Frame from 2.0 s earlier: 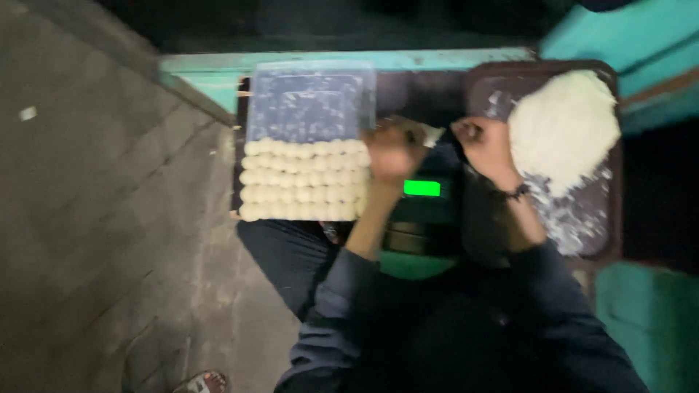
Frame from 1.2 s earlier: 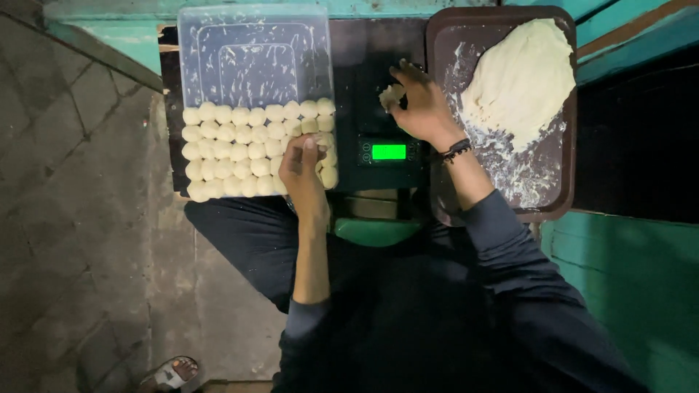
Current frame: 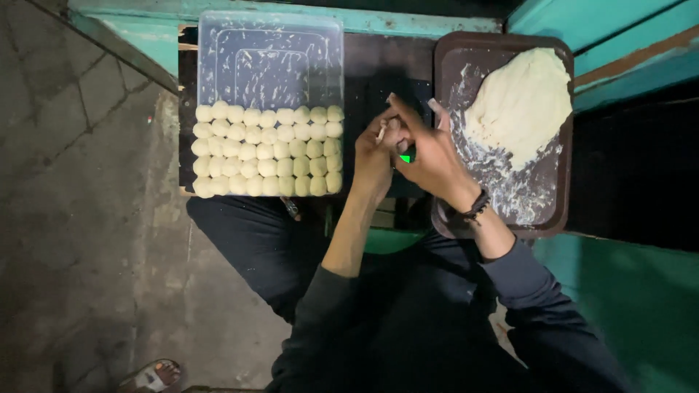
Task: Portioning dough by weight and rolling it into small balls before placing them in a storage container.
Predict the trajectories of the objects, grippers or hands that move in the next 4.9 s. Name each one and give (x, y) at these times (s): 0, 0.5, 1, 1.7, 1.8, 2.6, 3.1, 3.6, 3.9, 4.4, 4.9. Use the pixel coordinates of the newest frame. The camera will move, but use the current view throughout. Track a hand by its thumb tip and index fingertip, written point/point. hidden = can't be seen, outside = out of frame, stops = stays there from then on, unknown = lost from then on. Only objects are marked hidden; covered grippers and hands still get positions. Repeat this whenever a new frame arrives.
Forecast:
small dough piece: (392, 130) hidden hidden hidden hidden (413, 126) (409, 98) (409, 98) (402, 97) (404, 93) (331, 98)
left hand: (395, 122)/(398, 112) (378, 117)/(438, 102) (379, 146)/(451, 131) (352, 145)/(411, 112) (352, 142)/(391, 108) (285, 130)/(323, 88) (309, 136)/(309, 134) (277, 153)/(286, 156) (243, 163)/(254, 171) (269, 164)/(277, 167) (271, 172)/(283, 172)
right hand: (401, 155)/(392, 100) (416, 117)/(422, 57) (418, 160)/(432, 99) (410, 161)/(413, 90) (363, 202)/(369, 118) (403, 139)/(407, 116) (497, 58)/(498, 59) (451, 70)/(453, 61) (405, 88)/(409, 69) (406, 102)/(402, 93) (331, 102)/(329, 93)

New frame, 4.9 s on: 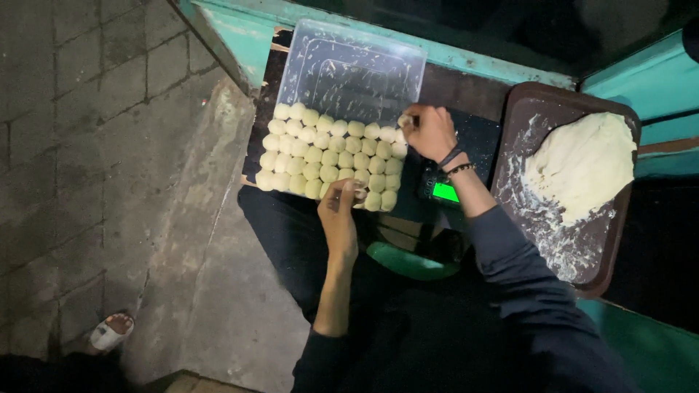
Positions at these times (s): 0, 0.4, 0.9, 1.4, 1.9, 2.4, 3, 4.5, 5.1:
small dough piece: hidden hidden hidden hidden (578, 222) (520, 198) (504, 175) (479, 149) (471, 145)
left hand: (349, 181)/(358, 183) (369, 185)/(375, 185) (503, 280)/(511, 256) (490, 269)/(499, 252) (489, 275)/(501, 253) (529, 210)/(523, 186) (512, 188)/(508, 169) (474, 162)/(482, 138) (452, 143)/(461, 133)
right hand: (404, 125)/(404, 116) (473, 95)/(466, 74) (570, 206)/(595, 182) (542, 195)/(552, 184) (572, 228)/(581, 215) (606, 232)/(556, 176) (533, 205)/(566, 177) (582, 187)/(582, 186) (572, 193)/(582, 179)

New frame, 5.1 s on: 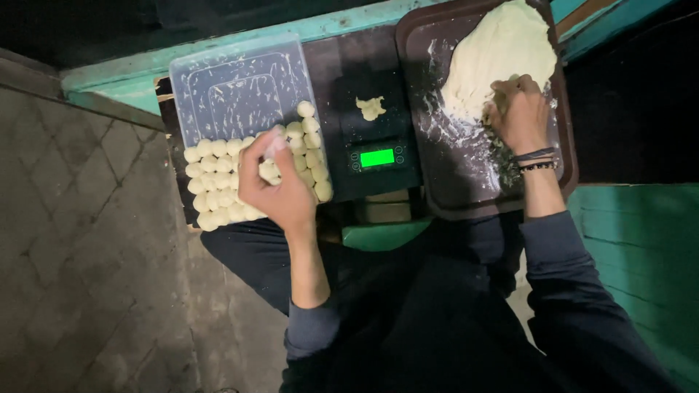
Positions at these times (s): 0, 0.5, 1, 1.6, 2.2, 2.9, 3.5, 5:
left hand: (282, 139)/(280, 128) (316, 144)/(316, 138) (331, 162)/(330, 158) (368, 187)/(371, 179) (356, 182)/(362, 175) (386, 119)/(373, 105) (379, 116)/(381, 99) (364, 209)/(366, 201)
right hand: (492, 107)/(495, 88) (493, 91)/(495, 92) (546, 97)/(541, 106) (489, 114)/(505, 100) (495, 92)/(512, 35) (473, 103)/(475, 74) (532, 119)/(534, 101) (511, 130)/(515, 119)

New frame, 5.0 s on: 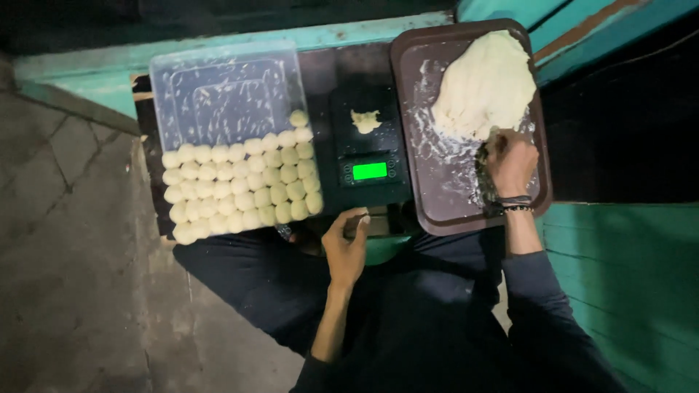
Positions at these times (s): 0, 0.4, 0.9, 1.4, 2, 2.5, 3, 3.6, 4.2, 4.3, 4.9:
left hand: (364, 217)/(366, 209) (397, 218)/(399, 213) (413, 222)/(415, 215) (402, 219)/(404, 215) (464, 170)/(463, 155) (465, 144)/(467, 146) (467, 139)/(468, 132) (451, 139)/(450, 131) (460, 127)/(458, 129) (465, 121)/(460, 128) (453, 139)/(449, 132)
right hand: (496, 145)/(500, 136) (472, 141)/(486, 134) (486, 145)/(490, 142) (518, 160)/(525, 129) (468, 162)/(477, 134) (496, 169)/(491, 158) (532, 152)/(527, 145) (495, 155)/(501, 144) (491, 169)/(481, 154) (490, 171)/(481, 157) (498, 167)/(498, 156)

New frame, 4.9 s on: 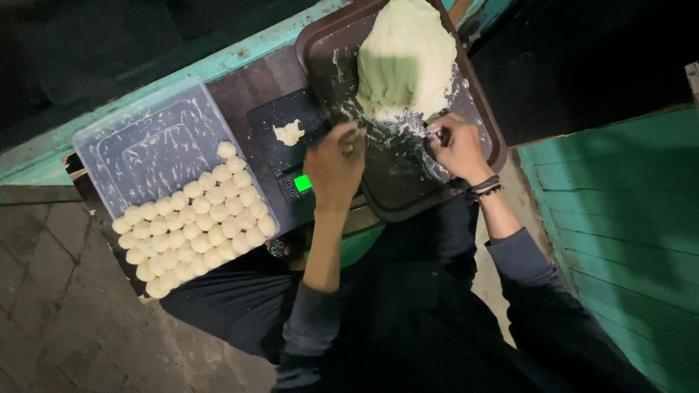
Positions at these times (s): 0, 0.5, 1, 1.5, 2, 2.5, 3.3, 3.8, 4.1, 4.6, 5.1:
left hand: (364, 136)/(360, 129) (398, 213)/(394, 202) (386, 192)/(375, 175) (362, 176)/(359, 171) (329, 187)/(337, 176) (328, 185)/(326, 178) (330, 184)/(328, 178) (331, 183)/(333, 182) (303, 181)/(326, 179) (309, 182)/(321, 166) (242, 206)/(260, 195)
right hand: (434, 143)/(430, 132) (427, 140)/(426, 139) (425, 160)/(414, 155) (372, 178)/(362, 170) (364, 171)/(344, 161) (360, 184)/(333, 164) (356, 186)/(338, 181) (336, 192)/(323, 177) (331, 188)/(324, 160) (345, 179)/(333, 174) (289, 134)/(288, 125)

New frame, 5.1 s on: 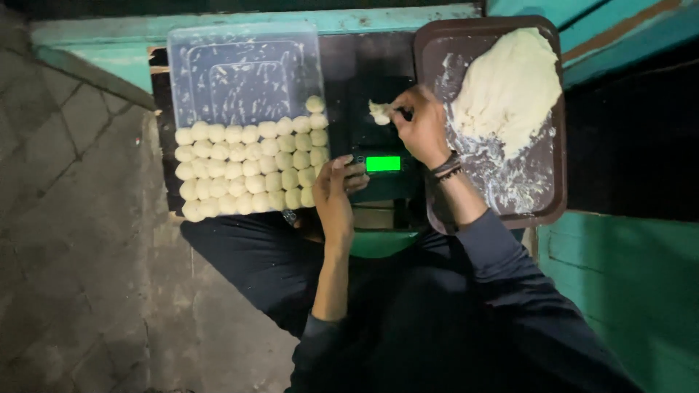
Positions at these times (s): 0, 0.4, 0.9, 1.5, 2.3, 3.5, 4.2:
left hand: (336, 162)/(352, 158) (327, 163)/(341, 159) (299, 171)/(324, 158) (344, 152)/(364, 143) (357, 169)/(401, 164) (322, 182)/(390, 133) (317, 199)/(360, 147)
right hand: (391, 112)/(395, 104) (388, 123)/(388, 105) (379, 129)/(375, 111) (384, 130)/(370, 99) (387, 158)/(389, 95) (385, 334)/(353, 245) (383, 282)/(383, 221)

